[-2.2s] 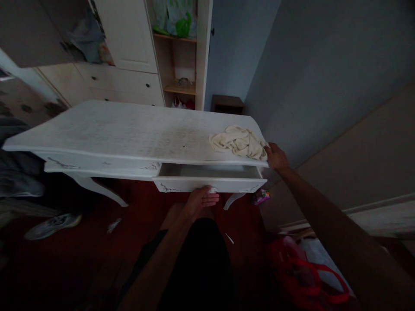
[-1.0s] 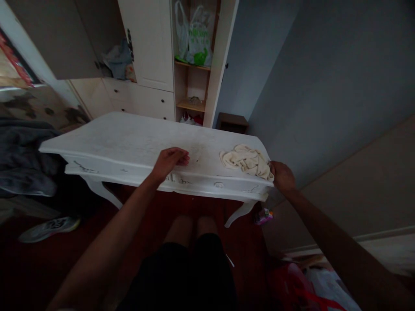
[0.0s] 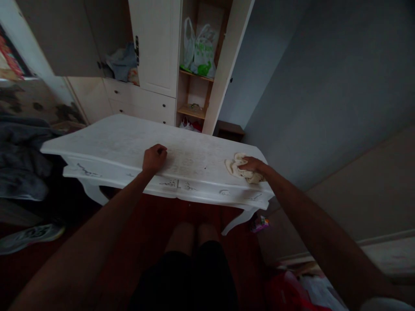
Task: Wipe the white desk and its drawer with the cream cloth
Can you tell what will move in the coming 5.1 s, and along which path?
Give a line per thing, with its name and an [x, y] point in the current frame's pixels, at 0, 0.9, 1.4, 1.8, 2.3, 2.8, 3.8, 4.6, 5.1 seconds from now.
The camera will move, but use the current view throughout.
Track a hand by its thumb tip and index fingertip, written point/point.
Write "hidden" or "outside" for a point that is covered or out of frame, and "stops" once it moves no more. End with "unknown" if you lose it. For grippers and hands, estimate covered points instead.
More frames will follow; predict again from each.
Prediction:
cream cloth: [244, 168] [202, 192] [175, 192] [204, 201] [211, 204] [242, 205] [212, 197] [247, 204] [246, 203]
right hand: [238, 168]/[240, 160] [211, 203]/[202, 193] [183, 201]/[173, 194] [206, 208]/[200, 199] [220, 212]/[212, 203] [247, 211]/[245, 200] [219, 205]/[216, 192] [251, 207]/[252, 196] [250, 203]/[252, 193]

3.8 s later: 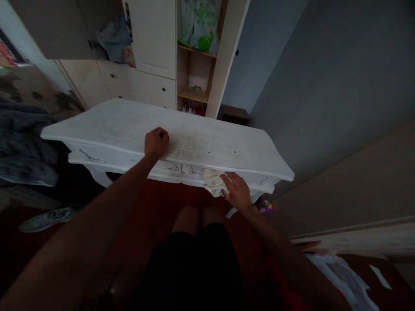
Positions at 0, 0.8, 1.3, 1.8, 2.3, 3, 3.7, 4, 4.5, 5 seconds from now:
cream cloth: [216, 181] [251, 188] [251, 187] [247, 195] [251, 133] [240, 145] [245, 147] stops
right hand: [224, 188]/[220, 176] [256, 191]/[258, 180] [255, 187]/[257, 177] [254, 187]/[248, 177] [255, 138]/[255, 126] [250, 143]/[246, 132] [275, 151]/[271, 154] [278, 151]/[272, 157] [277, 152]/[272, 157] [275, 154]/[270, 155]

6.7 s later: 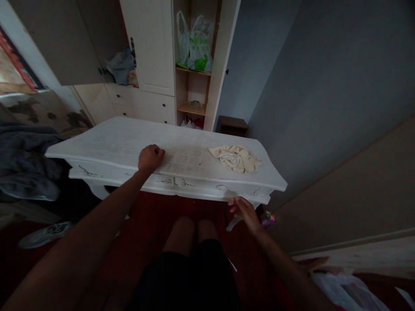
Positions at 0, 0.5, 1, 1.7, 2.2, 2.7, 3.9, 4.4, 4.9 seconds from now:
cream cloth: [235, 158] [235, 158] [235, 158] [235, 158] [235, 158] [235, 158] [215, 183] [196, 203] [194, 206]
white desk drawer: [221, 187] [220, 187] [221, 192] [224, 217] [222, 221] [220, 224] [222, 226] [225, 224] hidden
left hand: [161, 150]/[161, 154] [161, 150]/[161, 153] [160, 150]/[161, 153] [161, 151]/[161, 153] [162, 151]/[161, 153] [181, 146]/[175, 144] [219, 212]/[215, 196] [213, 219]/[202, 194] [210, 198]/[204, 185]
right hand: [236, 196]/[231, 202] [223, 185]/[216, 189] [222, 198]/[217, 204] [229, 250]/[226, 255] unknown

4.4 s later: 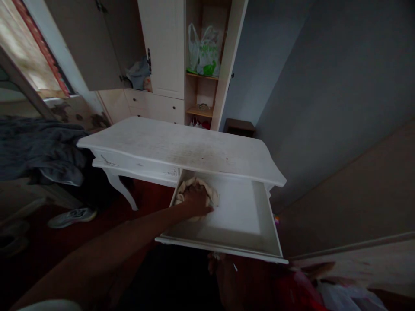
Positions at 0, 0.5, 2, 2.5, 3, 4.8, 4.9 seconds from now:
cream cloth: [197, 194] [196, 197] [238, 215] [235, 216] [217, 207] [187, 207] [187, 208]
left hand: [212, 208]/[204, 186] [211, 190]/[206, 178] [267, 245]/[259, 226] [264, 241]/[260, 222] [222, 239]/[233, 216] [196, 186]/[195, 190] [196, 188]/[194, 191]

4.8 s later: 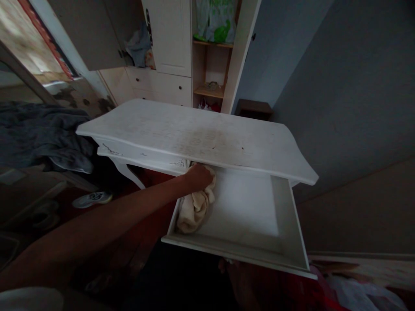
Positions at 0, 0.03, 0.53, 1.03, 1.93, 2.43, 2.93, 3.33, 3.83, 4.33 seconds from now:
cream cloth: [196, 202] [196, 203] [193, 228] [228, 238] [272, 217] [273, 215] [277, 227] [261, 218] [268, 203] [272, 233]
white desk drawer: [239, 216] [239, 217] [239, 213] [234, 210] [228, 209] stops
left hand: [206, 180]/[205, 184] [206, 182]/[204, 185] [190, 244]/[206, 232] [241, 249]/[244, 249] [276, 188]/[279, 178] [291, 219]/[307, 210] [274, 256]/[288, 264] [252, 223]/[260, 207] [266, 195]/[271, 188] [267, 233]/[276, 231]
right hand: [232, 254]/[226, 262] [232, 254]/[226, 262] [234, 253]/[225, 259] [234, 254]/[225, 251] [229, 250]/[218, 257] [217, 249]/[216, 240] [230, 248]/[215, 262] [232, 252]/[220, 262] stops

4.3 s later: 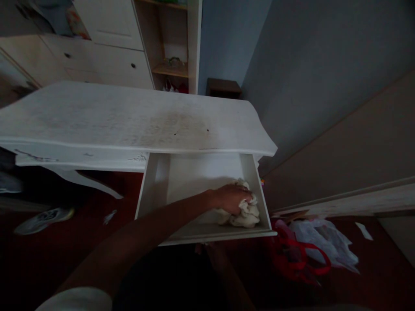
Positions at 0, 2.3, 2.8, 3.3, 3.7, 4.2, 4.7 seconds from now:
cream cloth: [243, 208] [171, 196] [170, 196] [174, 201] [170, 214] [170, 184] [175, 177]
white desk drawer: [202, 196] [212, 200] [214, 201] [214, 201] [216, 202] [215, 202] [213, 200]
left hand: [238, 210]/[246, 205] [152, 186]/[166, 185] [168, 185]/[169, 182] [166, 201]/[168, 203] [168, 228]/[163, 229] [172, 173]/[173, 173] [178, 165]/[181, 162]
right hand: [207, 236]/[198, 248] [211, 238]/[203, 238] [210, 237]/[204, 236] [211, 238]/[202, 243] stops

